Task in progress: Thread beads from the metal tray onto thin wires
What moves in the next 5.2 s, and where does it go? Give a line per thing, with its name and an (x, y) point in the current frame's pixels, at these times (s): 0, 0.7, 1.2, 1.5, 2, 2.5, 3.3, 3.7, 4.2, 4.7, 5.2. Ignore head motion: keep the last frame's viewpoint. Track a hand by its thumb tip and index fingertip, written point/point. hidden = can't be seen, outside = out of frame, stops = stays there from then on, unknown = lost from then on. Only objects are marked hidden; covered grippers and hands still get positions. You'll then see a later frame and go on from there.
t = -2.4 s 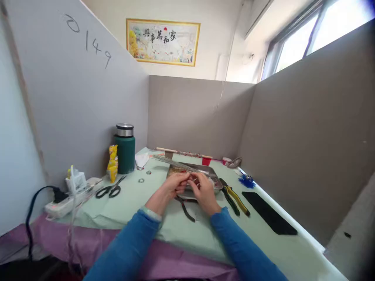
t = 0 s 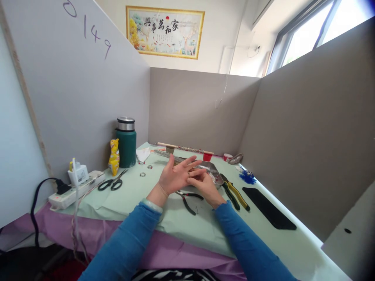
small black-handled pliers: (187, 199) (187, 199) (187, 199) (187, 199) (187, 199) (187, 199) (187, 199) (185, 198) (201, 185) (191, 178) (191, 180)
small beaded wire ring: (189, 175) (189, 175) (190, 175) (190, 174) (190, 173) (193, 170) (194, 170) (186, 163) (182, 160) (183, 161) (186, 164)
left hand: (174, 153)/(197, 157) (171, 153)/(194, 155) (169, 154)/(190, 155) (169, 154)/(191, 155) (170, 154)/(194, 155) (172, 153)/(195, 155) (194, 170)/(194, 169) (185, 162)/(186, 163) (181, 160)/(182, 161) (183, 161)/(183, 162) (186, 164)/(186, 165)
right hand: (188, 179)/(188, 174) (191, 176)/(189, 174) (191, 176)/(190, 178) (191, 175)/(191, 177) (192, 174)/(189, 174) (195, 171)/(192, 170) (196, 169)/(192, 175) (183, 208)/(184, 197) (204, 180)/(193, 183) (191, 172)/(185, 175) (189, 174)/(185, 179)

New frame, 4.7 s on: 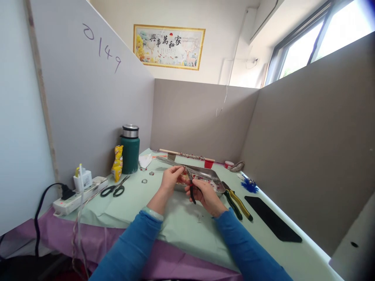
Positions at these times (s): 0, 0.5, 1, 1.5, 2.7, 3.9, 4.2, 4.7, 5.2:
small beaded wire ring: (185, 168) (188, 171) (190, 173) stops
left hand: (185, 168)/(185, 169) (188, 172)/(188, 172) (191, 172)/(189, 174) (192, 172)/(193, 175) (193, 171)/(197, 176) (194, 176)/(195, 174) (190, 172)/(191, 173) (190, 172)/(191, 173) (193, 173)/(192, 173)
right hand: (193, 179)/(187, 183) (191, 181)/(187, 186) (192, 181)/(189, 190) (192, 181)/(196, 192) (193, 180)/(197, 191) (188, 186)/(189, 193) (188, 185)/(186, 192) (190, 186)/(191, 195) (190, 185)/(191, 192)

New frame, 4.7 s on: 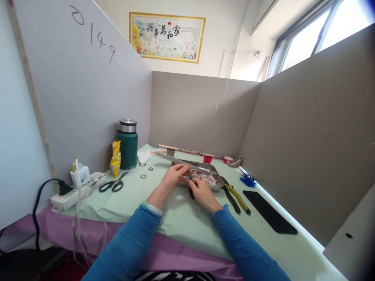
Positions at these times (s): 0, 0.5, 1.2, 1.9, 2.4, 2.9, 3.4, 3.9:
small black-handled pliers: (191, 186) (189, 184) (192, 179) (197, 172) (197, 173) (187, 189) (187, 203) (187, 203)
small beaded wire ring: (190, 169) (191, 170) (193, 167) (197, 166) (197, 166) (187, 161) (192, 169) (196, 171)
left hand: (188, 167)/(190, 168) (191, 168)/(191, 168) (191, 167)/(191, 167) (199, 174)/(200, 178) (198, 175)/(199, 178) (187, 164)/(188, 159) (191, 169)/(189, 162) (193, 170)/(195, 167)
right hand: (189, 181)/(190, 190) (189, 180)/(190, 186) (193, 177)/(192, 184) (196, 176)/(191, 175) (195, 177)/(193, 182) (187, 185)/(193, 194) (197, 176)/(194, 176) (199, 171)/(197, 174)

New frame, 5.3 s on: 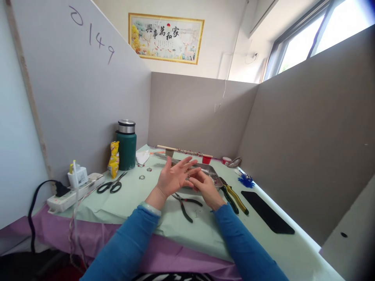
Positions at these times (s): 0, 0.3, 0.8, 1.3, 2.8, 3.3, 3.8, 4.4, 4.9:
small beaded wire ring: (188, 176) (188, 176) (189, 176) (193, 173) (184, 168) (194, 173) stops
left hand: (170, 157)/(193, 157) (172, 157)/(196, 160) (172, 156)/(196, 160) (192, 172)/(194, 171) (185, 166)/(185, 171) (194, 175)/(193, 175) (192, 172)/(191, 175) (193, 173)/(191, 181) (192, 172)/(192, 174)
right hand: (191, 178)/(189, 174) (189, 178)/(190, 180) (190, 177)/(192, 183) (193, 175)/(192, 170) (180, 204)/(182, 205) (193, 176)/(193, 178) (195, 173)/(194, 178) (194, 174)/(194, 181) (196, 173)/(196, 176)

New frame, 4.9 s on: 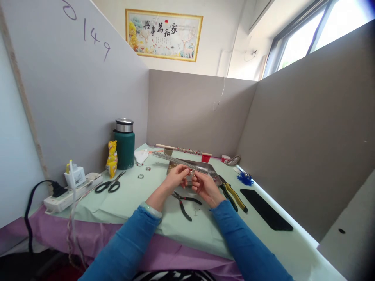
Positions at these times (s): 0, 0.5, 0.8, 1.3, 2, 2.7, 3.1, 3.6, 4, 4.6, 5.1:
small black-handled pliers: (185, 202) (185, 202) (185, 202) (182, 200) (197, 175) (197, 176) (196, 176) stops
small beaded wire ring: (192, 172) (192, 171) (191, 172) (182, 166) (180, 167) (184, 169) (181, 166) (184, 164) stops
left hand: (191, 170)/(191, 172) (191, 171)/(190, 171) (191, 170)/(191, 172) (182, 164)/(183, 166) (180, 167)/(180, 167) (184, 167)/(186, 171) (181, 164)/(182, 167) (185, 166)/(185, 166) (183, 167)/(186, 167) stops
right hand: (195, 171)/(195, 175) (194, 172)/(193, 170) (193, 172)/(192, 173) (181, 210)/(182, 201) (193, 175)/(190, 172) (195, 177)/(192, 172) (196, 175)/(194, 173) (195, 176)/(191, 177) stops

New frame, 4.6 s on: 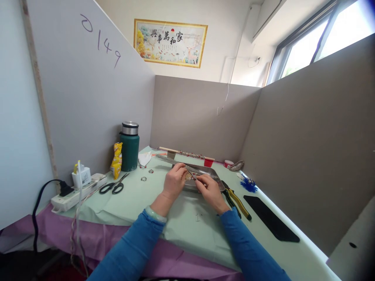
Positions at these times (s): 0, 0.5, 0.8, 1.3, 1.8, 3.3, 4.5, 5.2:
small black-handled pliers: (197, 179) (197, 179) (197, 179) (198, 179) (198, 179) (198, 182) (190, 199) (190, 203)
small beaded wire ring: (186, 168) (186, 167) (187, 167) (186, 168) (187, 168) (187, 167) (181, 165) (195, 177)
left hand: (186, 171)/(190, 172) (186, 172)/(191, 173) (186, 172)/(191, 173) (185, 172)/(190, 173) (186, 171)/(189, 172) (186, 169)/(187, 169) (181, 165)/(182, 166) (195, 176)/(194, 181)
right hand: (197, 180)/(194, 180) (198, 181)/(193, 181) (198, 181)/(193, 181) (198, 181)/(194, 181) (198, 180)/(196, 182) (199, 179)/(194, 181) (188, 201)/(185, 198) (197, 179)/(198, 184)

